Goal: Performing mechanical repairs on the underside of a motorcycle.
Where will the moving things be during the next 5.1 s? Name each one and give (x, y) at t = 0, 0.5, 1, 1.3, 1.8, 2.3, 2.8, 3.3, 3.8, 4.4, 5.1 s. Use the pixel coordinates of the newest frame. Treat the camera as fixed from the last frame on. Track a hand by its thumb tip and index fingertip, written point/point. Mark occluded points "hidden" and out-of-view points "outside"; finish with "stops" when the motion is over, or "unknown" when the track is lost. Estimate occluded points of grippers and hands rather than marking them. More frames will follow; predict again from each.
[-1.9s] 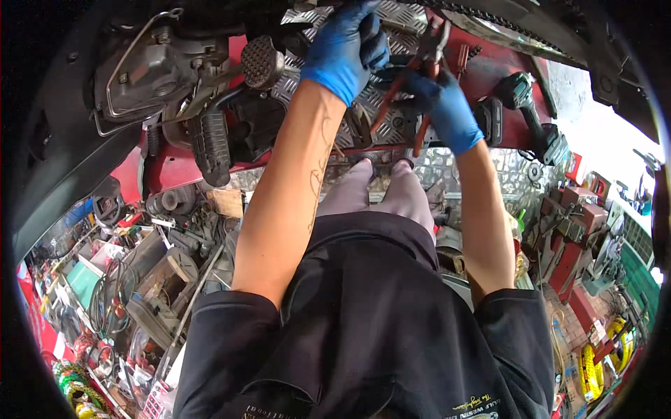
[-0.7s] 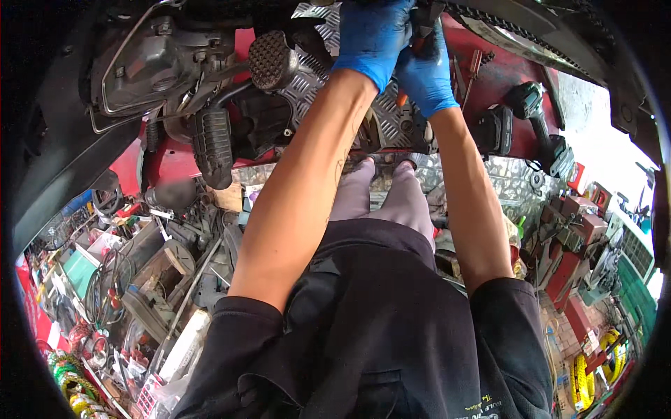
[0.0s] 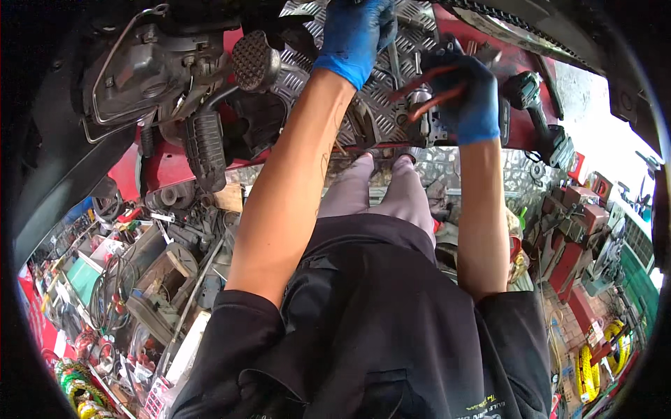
orange-handled pliers: (453, 76) (433, 136) (419, 53) (405, 36) (404, 34) (419, 38) (422, 28) (422, 28) (420, 25) (422, 27) (435, 68)
motorcycle drive chain: (470, 7) (475, 9) (467, 7) (453, 3) (452, 1) (459, 5) (461, 6) (455, 4) (454, 2) (457, 4) (450, 4)
right hand: (454, 60)/(443, 44) (429, 137)/(411, 126) (401, 56)/(414, 30) (384, 39)/(392, 14) (379, 35)/(385, 7) (401, 44)/(402, 20) (402, 33)/(402, 6) (403, 37)/(403, 11) (400, 35)/(398, 7) (403, 36)/(400, 12) (425, 72)/(417, 49)

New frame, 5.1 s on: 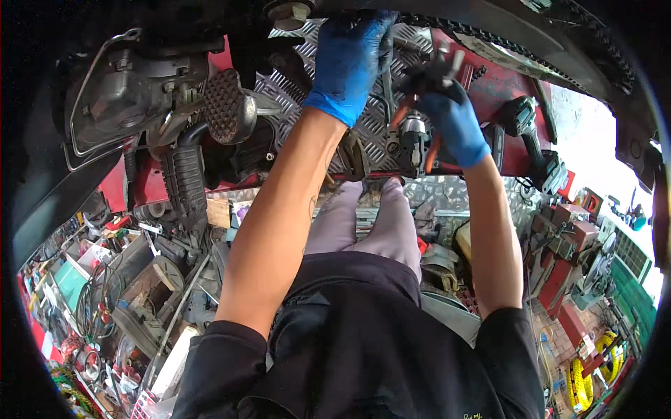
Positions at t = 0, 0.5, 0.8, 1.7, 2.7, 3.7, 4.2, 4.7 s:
orange-handled pliers: (433, 94) (459, 173) (453, 122) (410, 71) (431, 90) (424, 74) (415, 74) (414, 67)
motorcycle drive chain: (456, 27) (459, 27) (465, 30) (467, 29) (454, 30) (476, 38) stops
left hand: (367, 12)/(376, 24) (365, 5)/(371, 18) (367, 8)/(375, 21) (389, 15)/(386, 8) (387, 18)/(388, 22) (389, 16)/(393, 24) (388, 14)/(390, 21) (389, 21)/(389, 21)
right hand: (423, 98)/(416, 73) (445, 192)/(434, 180) (440, 163)/(436, 151) (371, 102)/(393, 48) (404, 122)/(415, 68) (396, 89)/(416, 34) (393, 90)/(410, 37) (385, 77)/(400, 28)

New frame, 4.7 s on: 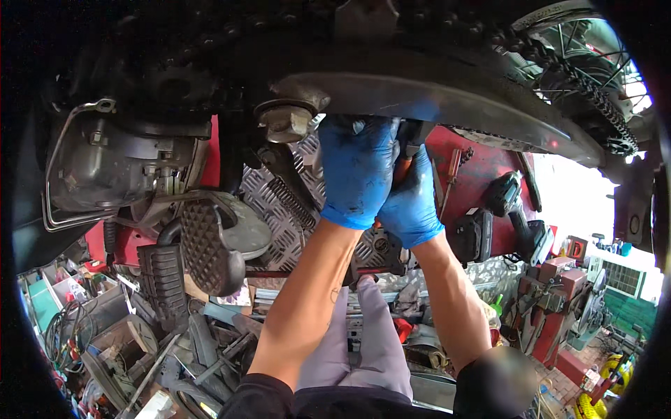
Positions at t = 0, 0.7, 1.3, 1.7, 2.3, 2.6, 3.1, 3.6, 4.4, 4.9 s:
orange-handled pliers: (405, 163) (481, 318) (446, 319) (467, 287) (452, 191) (454, 163) (440, 154) (442, 165) (425, 206) (422, 214)
motorcycle drive chain: (467, 130) (543, 158) (543, 158) (543, 158) (543, 158) (543, 158) (506, 143) (521, 147) stops
left hand: (385, 117)/(385, 116) (419, 309)/(440, 251) (390, 320)/(400, 309) (409, 247)/(419, 222) (388, 207)/(396, 166) (385, 134)/(378, 110) (386, 123)/(376, 109) (386, 119)/(373, 104) (380, 131)/(378, 116) (381, 130)/(383, 109)
right hand: (375, 175)/(393, 120) (445, 321)/(439, 311) (416, 320)/(410, 312) (453, 297)/(440, 279) (422, 192)/(421, 178) (431, 136)/(430, 121) (410, 130)/(423, 115) (425, 140)/(420, 131) (435, 253)/(407, 213) (441, 261)/(406, 199)

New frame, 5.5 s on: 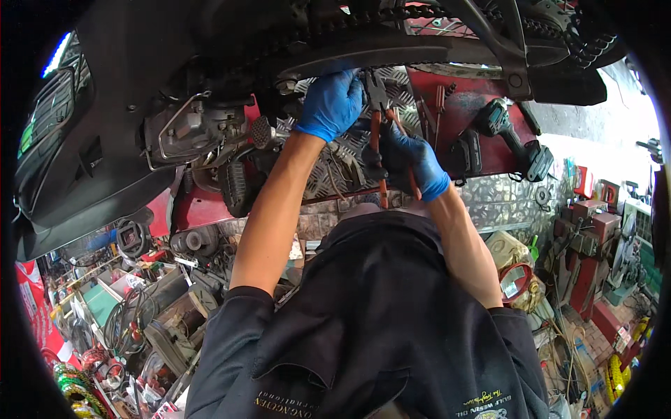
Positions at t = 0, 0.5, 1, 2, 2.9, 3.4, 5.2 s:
orange-handled pliers: (385, 124) (393, 144) (393, 141) (408, 163) (415, 161) (394, 127) (395, 127)
motorcycle drive chain: (421, 65) (402, 68) (393, 72) (398, 75) (407, 75) (405, 77) hidden
left hand: (356, 84)/(362, 66) (354, 82)/(350, 71) (362, 78)/(354, 68) (358, 103)/(359, 69) (363, 80)/(345, 61) (360, 79)/(357, 63) unknown
right hand: (393, 133)/(372, 126) (400, 153)/(385, 154) (391, 153)/(389, 160) (404, 175)/(401, 181) (422, 170)/(408, 172) (405, 131)/(386, 136) (393, 131)/(391, 145)

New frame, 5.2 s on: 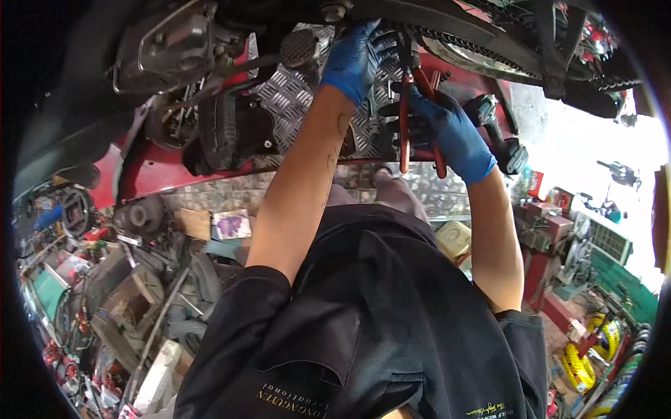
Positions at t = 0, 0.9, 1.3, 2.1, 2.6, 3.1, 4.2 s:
orange-handled pliers: (414, 94) (405, 98) (407, 99) (409, 103) (425, 157) (442, 104) (470, 118)
motorcycle drive chain: hidden hidden hidden hidden (452, 38) (449, 47) (445, 21)
right hand: (415, 97)/(403, 112) (405, 93)/(403, 109) (408, 92)/(408, 106) (404, 88)/(402, 102) (424, 159)/(421, 170) (437, 129)/(436, 120) (536, 92)/(529, 78)

